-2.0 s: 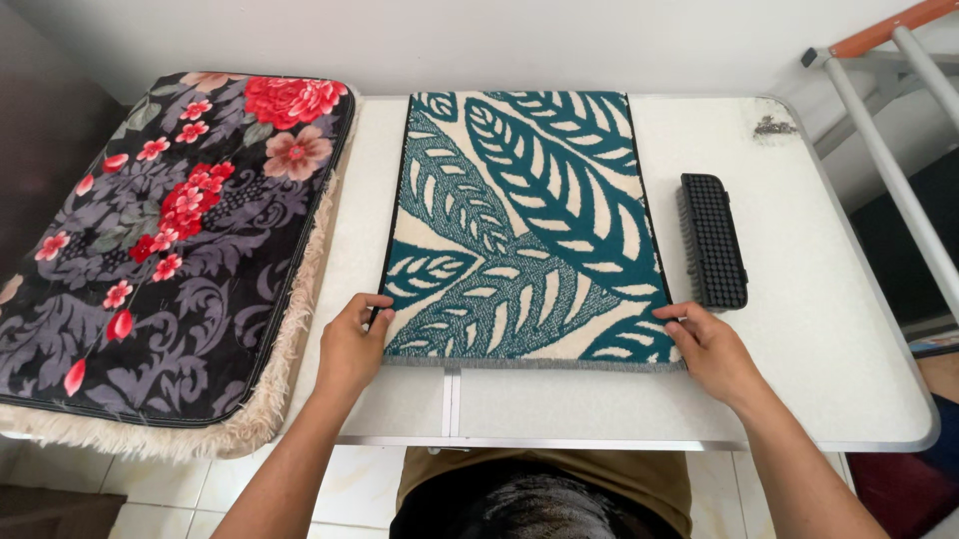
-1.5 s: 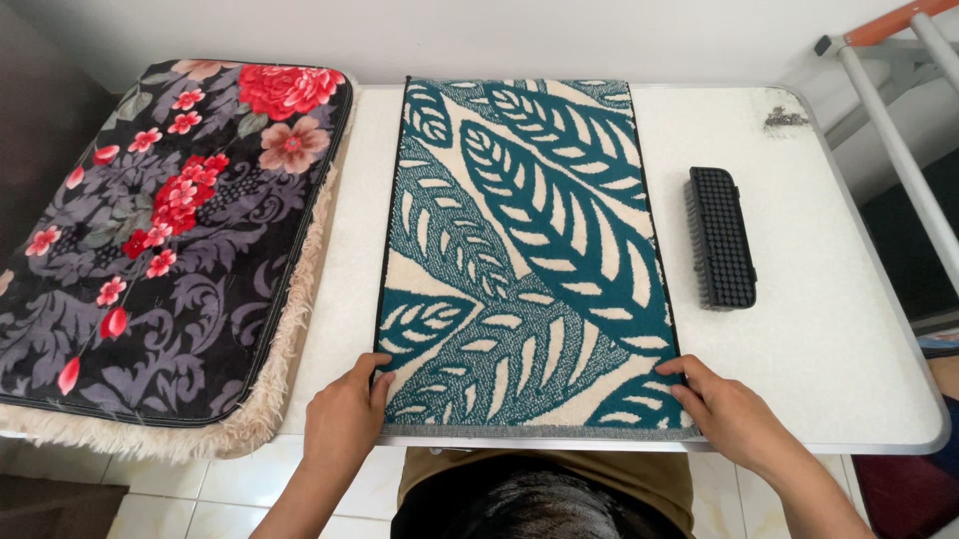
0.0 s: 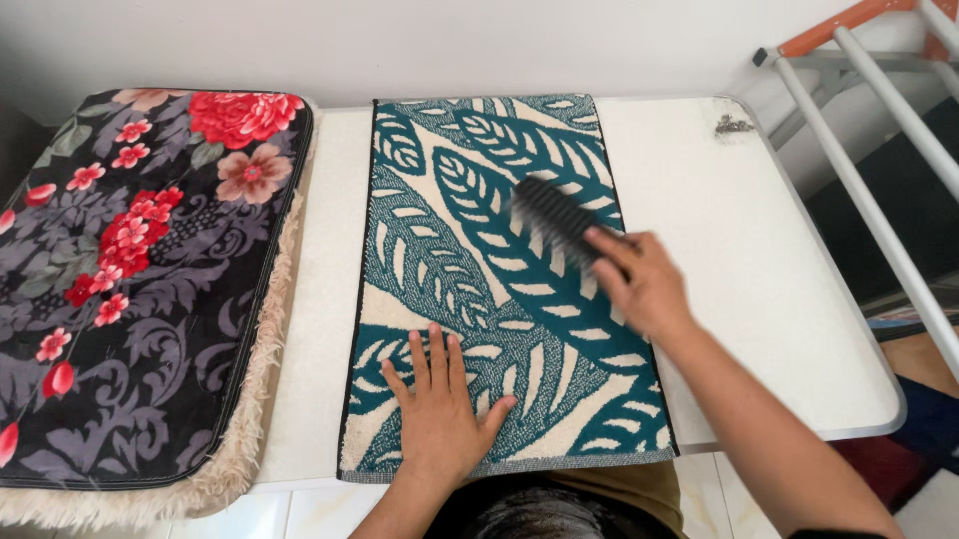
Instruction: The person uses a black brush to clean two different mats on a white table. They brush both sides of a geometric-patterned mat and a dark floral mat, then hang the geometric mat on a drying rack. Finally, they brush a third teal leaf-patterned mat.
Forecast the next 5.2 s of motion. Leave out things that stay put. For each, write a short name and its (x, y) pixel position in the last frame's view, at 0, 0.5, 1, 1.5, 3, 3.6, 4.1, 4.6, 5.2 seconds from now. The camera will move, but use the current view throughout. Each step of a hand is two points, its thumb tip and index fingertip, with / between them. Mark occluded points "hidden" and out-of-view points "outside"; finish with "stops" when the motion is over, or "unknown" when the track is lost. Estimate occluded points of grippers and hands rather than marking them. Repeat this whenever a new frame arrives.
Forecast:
black scrub brush: (569, 228) (627, 178) (623, 160) (596, 142) (436, 172) (419, 174) (489, 191) (496, 244) (552, 226)
left hand: (508, 397)/(446, 337) (504, 407)/(444, 347) (505, 410)/(443, 351) (502, 409)/(438, 353) (436, 248)/(410, 204) (446, 261)/(416, 220) (442, 257)/(411, 216) (438, 256)/(410, 211) (434, 246)/(401, 212)
right hand: (590, 277)/(585, 245) (625, 221)/(624, 195) (614, 200)/(616, 177) (585, 180)/(586, 159) (469, 205)/(464, 177) (455, 201)/(448, 176) (541, 230)/(531, 205) (553, 255)/(541, 229) (586, 256)/(579, 231)

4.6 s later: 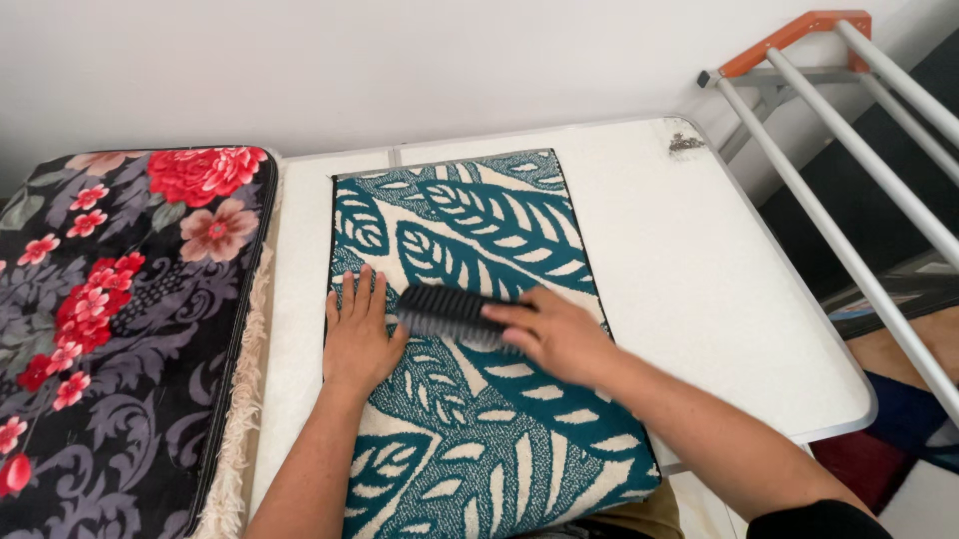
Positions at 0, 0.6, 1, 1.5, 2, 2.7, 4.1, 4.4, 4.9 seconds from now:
teal leaf-patterned mat: (470, 332) (466, 324) (464, 329) (491, 299) (498, 274) (493, 266) (530, 244) (522, 244) (552, 258)
black scrub brush: (462, 313) (515, 288) (469, 375) (521, 348) (541, 289) (645, 224) (558, 314) (547, 315) (565, 290)
left hand: (409, 319)/(377, 276) (404, 309)/(368, 276) (406, 300)/(368, 269) (430, 265)/(383, 244) (430, 259)/(383, 241) (424, 250)/(395, 232) (455, 170)/(447, 146) (457, 290)/(443, 257) (501, 331)/(474, 293)
right hand: (524, 309)/(509, 284) (555, 309)/(547, 282) (518, 386)/(496, 355) (575, 354)/(557, 323) (584, 311)/(572, 282) (663, 260)/(660, 236) (577, 339)/(563, 314) (595, 329)/(584, 301) (611, 317)/(602, 288)

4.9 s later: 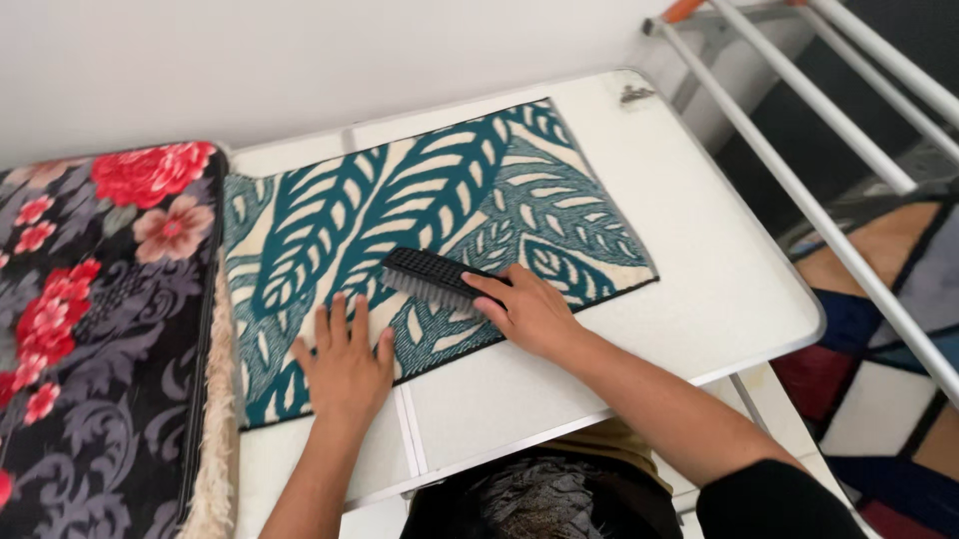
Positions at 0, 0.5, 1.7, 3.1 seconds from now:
teal leaf-patterned mat: (423, 252) (414, 265) (392, 272) (417, 286)
black scrub brush: (442, 280) (457, 299) (527, 177) (384, 221)
left hand: (388, 331)/(360, 297) (381, 353)/(350, 320) (388, 325)/(353, 287) (394, 348)/(359, 306)
right hand: (491, 300)/(481, 272) (513, 306)/(502, 276) (539, 201)/(535, 179) (429, 233)/(418, 209)

